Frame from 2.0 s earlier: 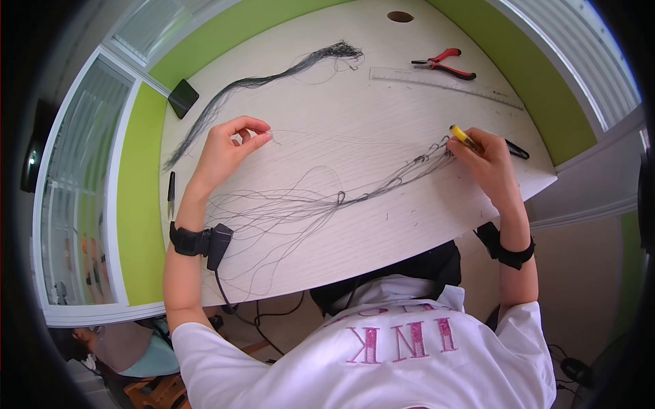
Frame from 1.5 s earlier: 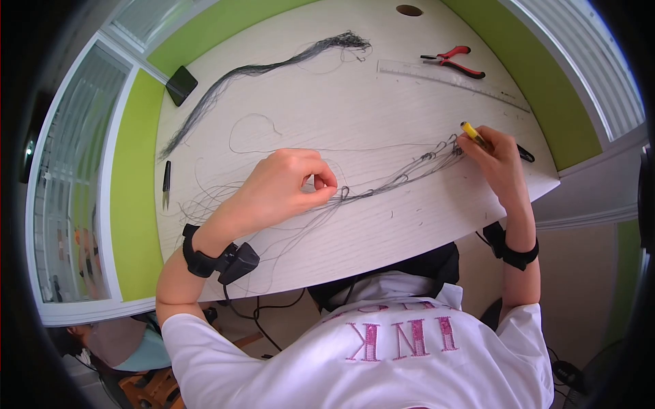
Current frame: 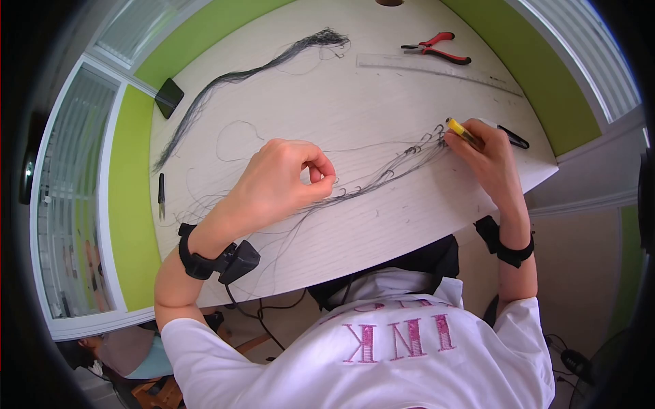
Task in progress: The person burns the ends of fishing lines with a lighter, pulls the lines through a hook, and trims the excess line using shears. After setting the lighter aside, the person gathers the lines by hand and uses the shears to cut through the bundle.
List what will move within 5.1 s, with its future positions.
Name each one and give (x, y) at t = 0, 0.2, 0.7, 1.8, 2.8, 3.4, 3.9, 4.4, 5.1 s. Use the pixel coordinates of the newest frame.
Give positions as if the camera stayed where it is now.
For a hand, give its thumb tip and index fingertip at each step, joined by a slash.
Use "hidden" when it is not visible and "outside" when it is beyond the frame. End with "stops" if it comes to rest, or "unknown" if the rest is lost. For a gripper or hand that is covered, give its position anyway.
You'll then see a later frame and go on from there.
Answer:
yellow lighter: (462, 132) (468, 132) (469, 131) (464, 110) (459, 105) stops
loose bundle of hooked fishing lines: (327, 202) (331, 204) (345, 201) (325, 210) (298, 207) (278, 219) (287, 218) (274, 218) (269, 213)
left hand: (326, 181)/(322, 179) (367, 154)/(362, 153) (424, 128)/(418, 126) (328, 31)/(336, 33) (85, 87)/(100, 76) (253, 231)/(247, 227) (280, 228)/(277, 222) (264, 222)/(262, 217) (256, 226)/(254, 215)
right hand: (450, 136)/(458, 143) (456, 135)/(463, 143) (455, 136)/(465, 140) (470, 116)/(468, 99) (314, 303)/(281, 236) (313, 216)/(298, 210) (303, 206)/(297, 201) (296, 212)/(290, 204) (291, 190)/(294, 188)

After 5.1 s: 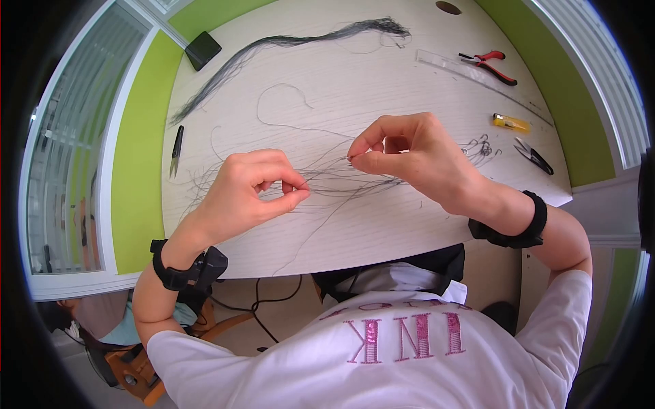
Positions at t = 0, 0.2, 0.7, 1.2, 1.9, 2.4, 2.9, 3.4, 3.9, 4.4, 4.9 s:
loose bundle of hooked fishing lines: (330, 184) (330, 183) (346, 184) (369, 181) (386, 178) (390, 175) (386, 176) (383, 177) (377, 179) (381, 182) (382, 182)
left hand: (301, 197)/(302, 185) (294, 193)/(294, 190) (266, 192)/(262, 188) (291, 168)/(290, 157) (360, 153)/(378, 153) (358, 154)/(381, 150) (353, 156)/(374, 153) (365, 179)/(369, 167) (363, 181)/(364, 175) stops
right hand: (357, 164)/(357, 164) (360, 164)/(361, 164) (461, 137)/(462, 136) (490, 142)/(488, 142) (475, 161)/(469, 158) (484, 160)/(473, 155) (496, 157)/(485, 149) (425, 183)/(420, 180) (411, 186)/(406, 182) (407, 172)/(407, 171) (402, 171)/(403, 172)

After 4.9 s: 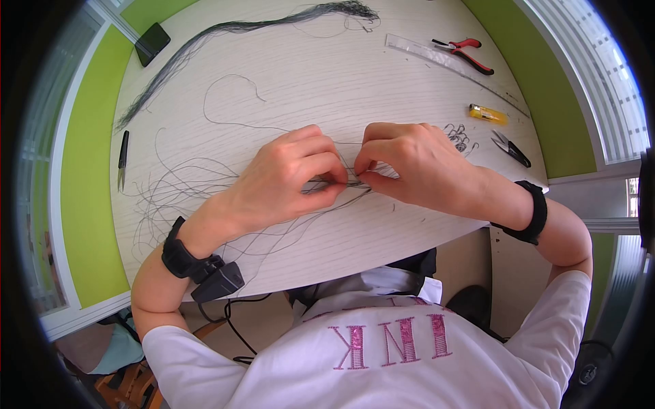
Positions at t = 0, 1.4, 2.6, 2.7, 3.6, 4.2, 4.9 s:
left hand: (329, 188)/(329, 183) (331, 186)/(337, 179) (333, 186)/(338, 179) (334, 186)/(338, 178) (335, 182)/(339, 178) (329, 167)/(329, 159) (331, 191)/(332, 184)
right hand: (372, 172)/(374, 172) (386, 167)/(392, 166) (377, 166)/(381, 164) (375, 164)/(381, 163) (457, 132)/(464, 132) (473, 134)/(476, 131) (392, 182)/(400, 180)

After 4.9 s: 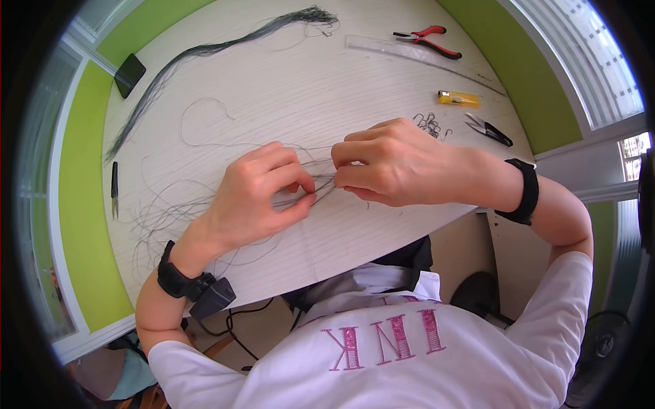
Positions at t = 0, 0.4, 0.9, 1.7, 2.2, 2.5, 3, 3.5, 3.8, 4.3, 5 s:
loose bundle of hooked fishing lines: (321, 186) (322, 185) (323, 185) (326, 177) (323, 175) (343, 175) stops
left hand: (303, 197)/(302, 190) (305, 204)/(305, 197) (304, 196)/(303, 193) (286, 171)/(283, 171) (285, 159)/(281, 157) (313, 188)/(331, 175) (308, 191)/(328, 178) (310, 192)/(323, 180) (311, 193)/(323, 177) (315, 209)/(332, 201) (315, 207)/(330, 195)
right hand: (360, 181)/(368, 177) (357, 178)/(362, 175) (356, 176)/(366, 170) (451, 127)/(454, 124) (437, 125)/(438, 126) (396, 153)/(399, 152) (390, 151)/(401, 147) (389, 155)/(398, 152) (398, 152)/(404, 150) (400, 147)/(407, 143) (403, 143)/(410, 140)

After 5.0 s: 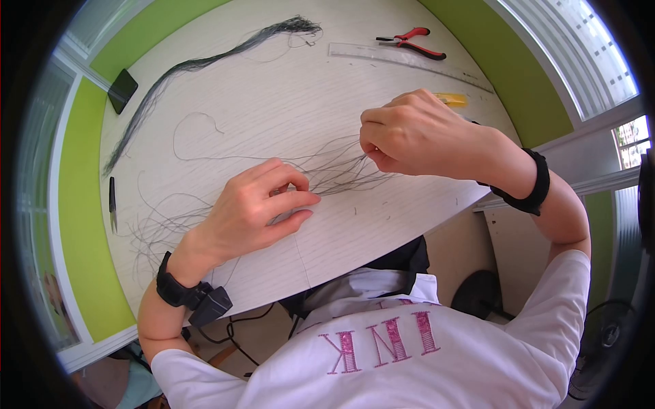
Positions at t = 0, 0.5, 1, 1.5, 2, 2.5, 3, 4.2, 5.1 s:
loose bundle of hooked fishing lines: (320, 181) (321, 180) (304, 183) (284, 195) (288, 186) (289, 193) (285, 195) (293, 199) (384, 170)
left hand: (300, 213)/(312, 201) (300, 215)/(309, 208) (297, 273)/(310, 266) (247, 267)/(233, 260) (147, 221)/(147, 213) (205, 186)/(212, 157) (208, 207)/(212, 178) (212, 222)/(217, 203) (391, 179)/(399, 151)
right hand: (384, 145)/(390, 142) (431, 127)/(435, 124) (441, 133)/(432, 125) (412, 163)/(399, 153) (412, 151)/(390, 132) (354, 156)/(359, 155) (355, 163)/(362, 165) (409, 130)/(413, 130) (453, 135)/(456, 136)

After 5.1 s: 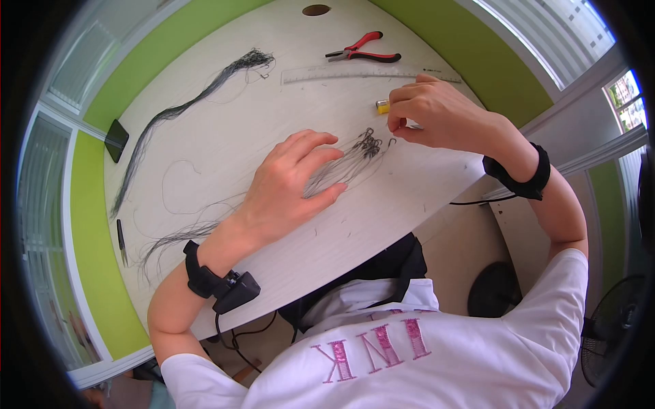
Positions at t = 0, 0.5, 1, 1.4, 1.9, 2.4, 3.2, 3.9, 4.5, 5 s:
loose bundle of hooked fishing lines: (325, 178) (252, 199) (347, 154) (325, 175) (320, 175) (317, 178) (319, 178) (272, 200) (247, 191) (250, 183)
left hand: (334, 184)/(336, 158) (359, 162)/(358, 155) (360, 154)/(355, 144) (342, 184)/(334, 154) (335, 186)/(329, 160) (332, 189)/(325, 167) (333, 190)/(329, 165) (202, 234)/(195, 211) (141, 251)/(138, 245) (219, 205)/(216, 195)
right hand: (398, 128)/(402, 129) (397, 146)/(401, 144) (398, 140)/(400, 136) (382, 142)/(378, 133) (367, 144)/(367, 136) (372, 134)/(375, 132) (385, 125)/(381, 120) (367, 148)/(360, 142) (360, 141)/(363, 139) (360, 138)/(362, 137)

